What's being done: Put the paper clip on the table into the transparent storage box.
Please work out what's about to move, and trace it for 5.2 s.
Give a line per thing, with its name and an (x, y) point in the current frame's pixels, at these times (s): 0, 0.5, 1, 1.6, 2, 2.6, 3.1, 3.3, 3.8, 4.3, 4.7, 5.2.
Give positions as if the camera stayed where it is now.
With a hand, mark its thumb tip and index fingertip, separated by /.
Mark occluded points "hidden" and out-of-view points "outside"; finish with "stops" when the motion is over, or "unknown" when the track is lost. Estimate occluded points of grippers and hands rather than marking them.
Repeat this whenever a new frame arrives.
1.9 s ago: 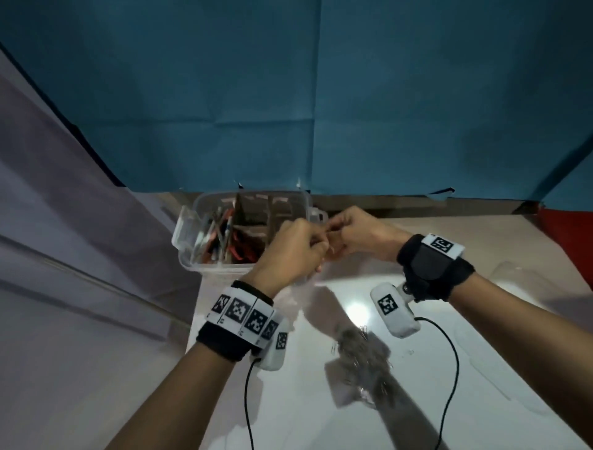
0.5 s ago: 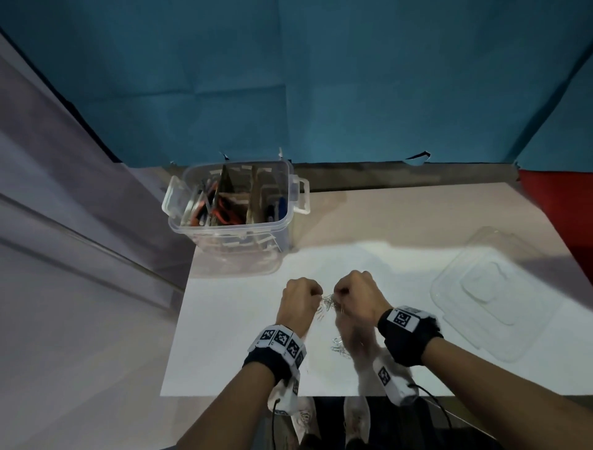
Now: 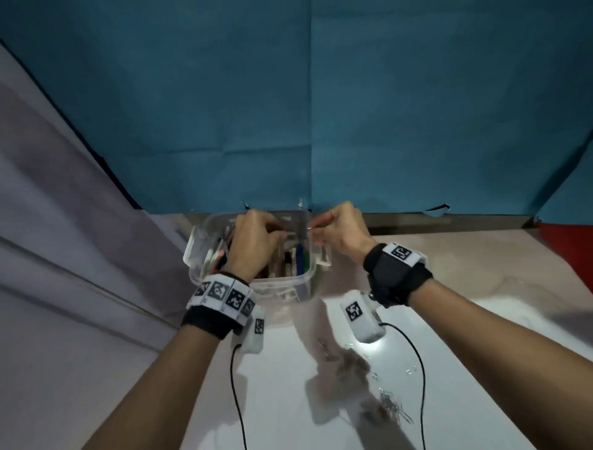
bunch of silver paper clips: (302, 227) (352, 366) (352, 366) (376, 400) (368, 387) (350, 349) (333, 274) (286, 235) (350, 365) (350, 365) (350, 365) (358, 372)
left hand: (282, 235)/(285, 230) (247, 232)/(254, 228) (328, 341)/(330, 334) (370, 435)/(360, 396) (369, 414)/(353, 372) (346, 358)/(343, 362) (317, 285)/(319, 285) (264, 237)/(266, 232) (241, 238)/(248, 235) (334, 337)/(335, 322) (326, 383)/(327, 360) (348, 386)/(343, 377)
right hand: (312, 235)/(311, 231) (282, 223)/(275, 222) (368, 332)/(369, 338) (403, 428)/(392, 393) (392, 409)/(390, 384) (367, 358)/(364, 363) (346, 281)/(345, 284) (295, 238)/(296, 237) (288, 230)/(282, 235) (359, 333)/(360, 329) (407, 358)/(402, 354) (386, 380)/(382, 384)

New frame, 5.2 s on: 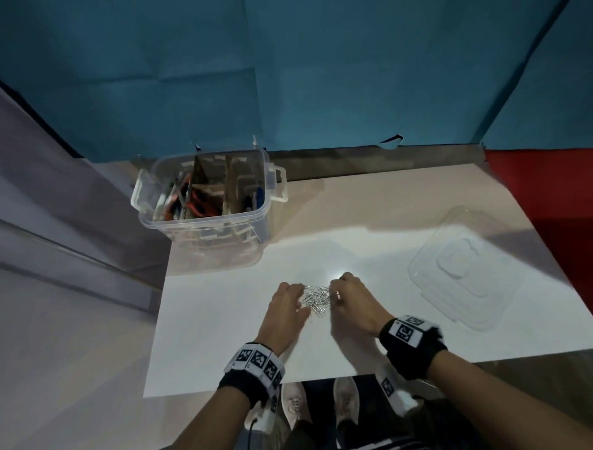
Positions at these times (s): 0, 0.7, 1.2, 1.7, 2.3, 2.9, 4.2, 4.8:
bunch of silver paper clips: (317, 299) (310, 285) (291, 218) (312, 294) (312, 294) (312, 294) (317, 286) (265, 172)
left hand: (307, 311)/(302, 303) (304, 289)/(302, 293) (271, 217)/(271, 211) (190, 166)/(194, 169) (291, 265)/(290, 260) (300, 321)/(293, 307) (313, 290)/(314, 290) (244, 175)/(245, 181)
right hand: (341, 302)/(337, 306) (319, 284)/(320, 290) (295, 208)/(295, 206) (225, 164)/(222, 167) (319, 266)/(321, 269) (349, 308)/(351, 302) (324, 286)/(323, 290) (272, 171)/(271, 173)

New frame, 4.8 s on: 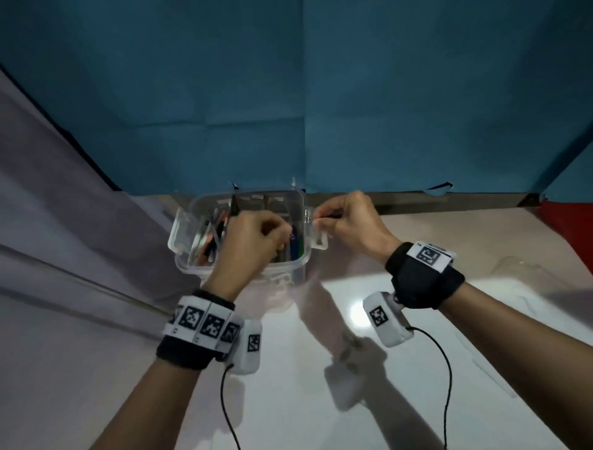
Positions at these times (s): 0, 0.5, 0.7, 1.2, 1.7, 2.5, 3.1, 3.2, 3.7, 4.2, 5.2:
bunch of silver paper clips: (307, 219) (346, 350) (346, 352) (346, 355) (361, 372) (334, 300) (310, 238) (282, 216) hidden hidden hidden
left hand: (288, 227)/(288, 233) (234, 221)/(243, 217) (299, 270)/(304, 276) (354, 371)/(346, 345) (355, 388)/(344, 367) (350, 401)/(353, 394) (273, 235)/(279, 242) (246, 218)/(249, 220) (242, 220)/(248, 220) (330, 361)/(321, 358) (332, 434)/(334, 391)
right hand: (316, 222)/(315, 224) (276, 210)/(271, 211) (307, 249)/(310, 258) (360, 351)/(354, 353) (386, 388)/(396, 388) (373, 367)/(372, 366) (314, 230)/(314, 239) (285, 212)/(282, 218) (286, 214)/(275, 217) (393, 351)/(393, 361) (366, 421)/(375, 385)

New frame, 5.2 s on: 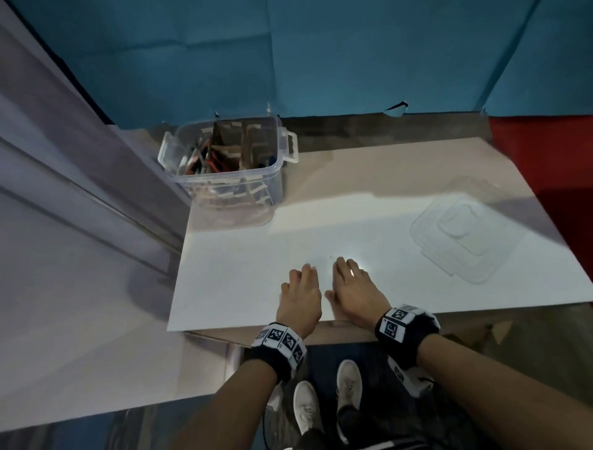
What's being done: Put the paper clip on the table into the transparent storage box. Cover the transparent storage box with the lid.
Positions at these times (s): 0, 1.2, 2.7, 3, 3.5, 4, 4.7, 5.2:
transparent plastic box lid: (468, 229) (468, 229) (468, 229) (468, 229) (461, 228) (455, 226) (364, 133) (228, 133)
left hand: (303, 308)/(306, 281) (303, 336)/(313, 311) (205, 122)/(209, 120) (207, 129)/(214, 130) (369, 200)/(370, 197) (428, 223)/(405, 220) (300, 94)/(322, 123) (168, 125)/(175, 122)
right hand: (330, 296)/(340, 274) (348, 328)/(342, 328) (243, 108)/(236, 110) (249, 125)/(241, 122) (426, 188)/(425, 190) (492, 219)/(520, 210) (354, 133)/(342, 124) (290, 107)/(298, 111)

